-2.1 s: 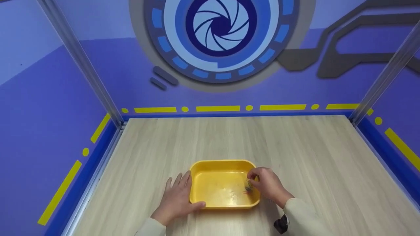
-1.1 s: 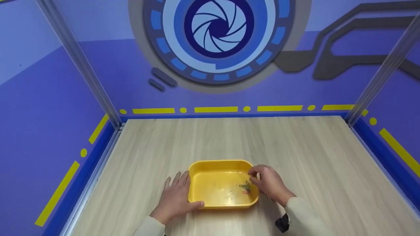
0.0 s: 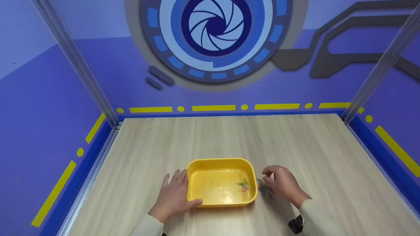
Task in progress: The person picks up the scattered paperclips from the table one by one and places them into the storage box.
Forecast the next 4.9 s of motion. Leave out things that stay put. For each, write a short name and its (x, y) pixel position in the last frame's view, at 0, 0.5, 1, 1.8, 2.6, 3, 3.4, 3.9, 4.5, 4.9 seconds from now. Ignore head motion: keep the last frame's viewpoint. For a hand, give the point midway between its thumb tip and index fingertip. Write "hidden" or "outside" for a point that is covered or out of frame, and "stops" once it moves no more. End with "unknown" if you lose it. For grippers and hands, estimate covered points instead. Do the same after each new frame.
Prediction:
right hand: (265, 178) (269, 182) (270, 188) (272, 192) (271, 191) (272, 191) (273, 192) (272, 192) (272, 190) (269, 183)

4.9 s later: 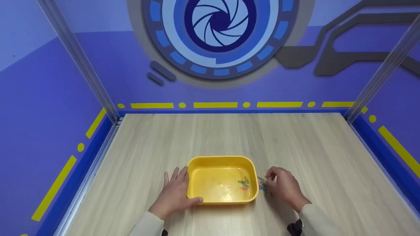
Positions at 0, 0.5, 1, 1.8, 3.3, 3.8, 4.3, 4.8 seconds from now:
red paperclip: (267, 180) (264, 176) (259, 174) (258, 174) (244, 175) (239, 177) (234, 183) (234, 183)
right hand: (270, 182) (267, 178) (262, 176) (261, 176) (248, 179) (243, 180) (243, 180) (247, 179)

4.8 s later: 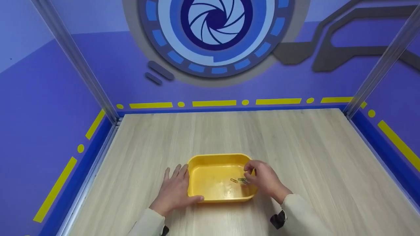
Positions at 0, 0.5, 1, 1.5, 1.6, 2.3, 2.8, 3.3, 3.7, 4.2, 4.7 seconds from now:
red-orange paperclip: hidden hidden hidden hidden hidden hidden hidden (271, 189) (271, 188) (270, 181) (262, 179)
right hand: (247, 176) (254, 174) (262, 176) (268, 180) (268, 181) (271, 190) (272, 192) (274, 192) (274, 191) (272, 186) (266, 182)

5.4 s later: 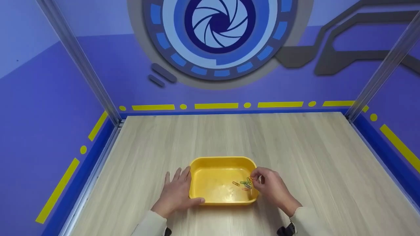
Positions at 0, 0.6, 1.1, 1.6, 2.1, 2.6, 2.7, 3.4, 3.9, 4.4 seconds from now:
red-orange paperclip: (251, 180) (240, 189) stops
right hand: (255, 182) (247, 181) (250, 180) (259, 180) (265, 182) (271, 188) (271, 189) (270, 196) stops

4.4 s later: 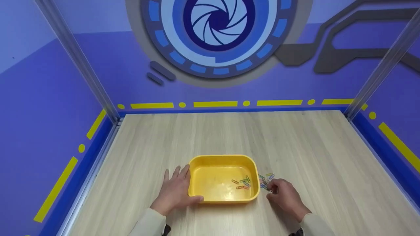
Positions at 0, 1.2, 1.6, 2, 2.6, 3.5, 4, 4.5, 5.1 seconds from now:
pink paperclip: (268, 190) (266, 183) (261, 177) (259, 175) (250, 178) (247, 190) stops
right hand: (270, 195) (271, 188) (264, 183) (261, 179) (253, 180) (260, 174) (267, 173) (272, 178) (274, 183)

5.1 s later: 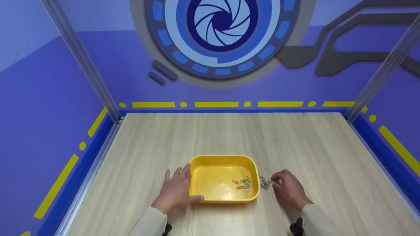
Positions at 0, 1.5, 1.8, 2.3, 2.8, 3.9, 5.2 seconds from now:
blue paperclip: (272, 180) (266, 177) (261, 172) (254, 172) (247, 183) stops
right hand: (274, 184) (270, 180) (263, 175) (256, 176) (256, 174) (273, 179) (273, 184)

